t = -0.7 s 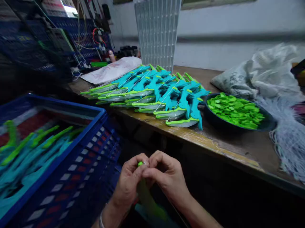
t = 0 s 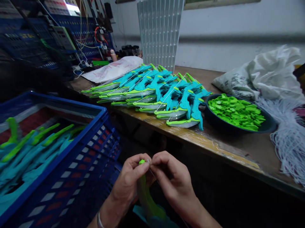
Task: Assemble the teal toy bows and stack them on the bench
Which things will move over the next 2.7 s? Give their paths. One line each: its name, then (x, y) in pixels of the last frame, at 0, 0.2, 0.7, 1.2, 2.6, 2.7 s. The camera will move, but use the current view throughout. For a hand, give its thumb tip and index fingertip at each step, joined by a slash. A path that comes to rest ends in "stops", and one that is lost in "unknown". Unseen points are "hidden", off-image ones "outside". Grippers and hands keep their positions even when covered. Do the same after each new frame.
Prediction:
teal and green toy bow: (152, 212) (152, 213) (154, 220) (156, 223) (156, 219) (156, 220)
white bowstring: (160, 187) (168, 202) (168, 202) (174, 205) (155, 170) (155, 170)
left hand: (150, 163)/(150, 167) (149, 167)/(148, 171) (152, 169)/(152, 169) (155, 169)/(153, 170) (152, 164)/(149, 172) (152, 164)/(150, 170)
right hand: (153, 166)/(152, 167) (154, 169)/(152, 172) (152, 174)/(149, 182) (156, 165)/(156, 173) (156, 173)/(157, 175) (153, 174)/(152, 170)

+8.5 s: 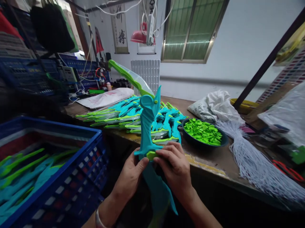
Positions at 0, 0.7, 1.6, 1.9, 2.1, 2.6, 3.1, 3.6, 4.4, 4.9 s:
teal and green toy bow: (148, 154) (152, 163) (156, 163) (151, 163) (150, 156) (154, 153) (165, 191) stops
green hexagonal plastic cap: (151, 155) (156, 165) (161, 166) (156, 164) hidden hidden hidden hidden hidden hidden
green hexagonal plastic cap: hidden hidden hidden hidden hidden (197, 132) (170, 181) (171, 185) (167, 195) (169, 193)
left hand: (147, 156)/(147, 149) (157, 166)/(154, 161) (142, 156)/(153, 159) (155, 158)/(161, 157) (153, 157)/(154, 152) (158, 152)/(158, 150) (170, 186)/(168, 184) (170, 188)/(168, 187) (165, 194)/(166, 192) (171, 186)/(170, 177)
right hand: (156, 155)/(155, 154) (159, 165)/(160, 164) (163, 165)/(160, 158) (177, 131)/(176, 133) (191, 126)/(193, 126) (195, 132)/(196, 131) (175, 189)/(170, 185) (178, 196)/(171, 189) (167, 200)/(171, 194) (168, 193)/(167, 182)

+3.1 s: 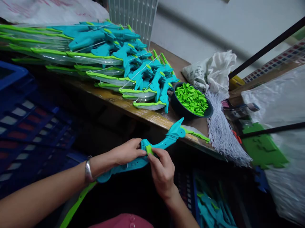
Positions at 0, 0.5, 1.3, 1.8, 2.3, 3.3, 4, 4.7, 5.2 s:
green hexagonal plastic cap: (149, 150) (150, 154) (143, 159) (145, 160) (149, 157) (151, 164) (142, 163) hidden hidden
left hand: (148, 153)/(146, 150) (148, 155)/(146, 153) (140, 159)/(142, 157) (149, 154)/(149, 145) (144, 163)/(140, 150) (147, 169)/(141, 154) (140, 164)/(138, 154) unknown
right hand: (153, 157)/(148, 154) (154, 162)/(149, 159) (142, 163)/(147, 158) (145, 161)/(145, 149) (147, 160)/(149, 152) (150, 161)/(153, 149) (143, 161)/(145, 151) (156, 180)/(158, 153) (206, 136)/(208, 138)

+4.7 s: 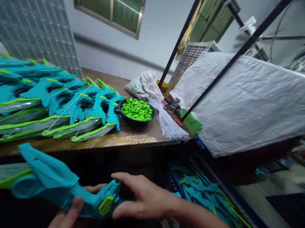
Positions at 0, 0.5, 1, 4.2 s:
teal and green toy bow: hidden hidden (92, 190) outside
right hand: (113, 208)/(112, 178) (160, 133)/(162, 133) (165, 130)/(167, 130) (148, 161)/(149, 157)

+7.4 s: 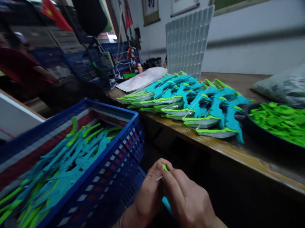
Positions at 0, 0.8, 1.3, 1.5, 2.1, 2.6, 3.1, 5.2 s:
teal and green toy bow: (167, 204) (172, 187) (177, 199) (199, 215) (205, 214) (205, 218) (200, 218) hidden
white bowstring: (160, 179) (181, 172) (185, 170) (209, 210) (216, 213) (215, 212) (212, 211) hidden
left hand: (161, 162)/(171, 172) (182, 174)/(180, 177) (184, 168)/(182, 174) (184, 166)/(182, 170) (188, 164)/(186, 171) (191, 167)/(187, 175) (189, 168)/(186, 177) unknown

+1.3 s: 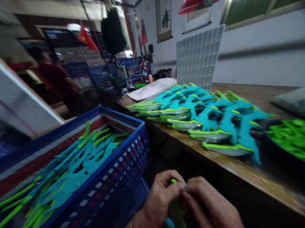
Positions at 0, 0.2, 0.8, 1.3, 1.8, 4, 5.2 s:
teal and green toy bow: (175, 218) outside outside outside outside hidden hidden
white bowstring: (185, 187) outside outside outside outside hidden hidden
left hand: (184, 185)/(182, 191) (185, 182)/(183, 186) (190, 180)/(187, 189) (193, 185)/(189, 193) (191, 186)/(188, 196) unknown
right hand: (186, 191)/(184, 195) (185, 187)/(184, 186) (194, 187)/(191, 190) (195, 187)/(197, 192) (198, 194)/(192, 194) unknown

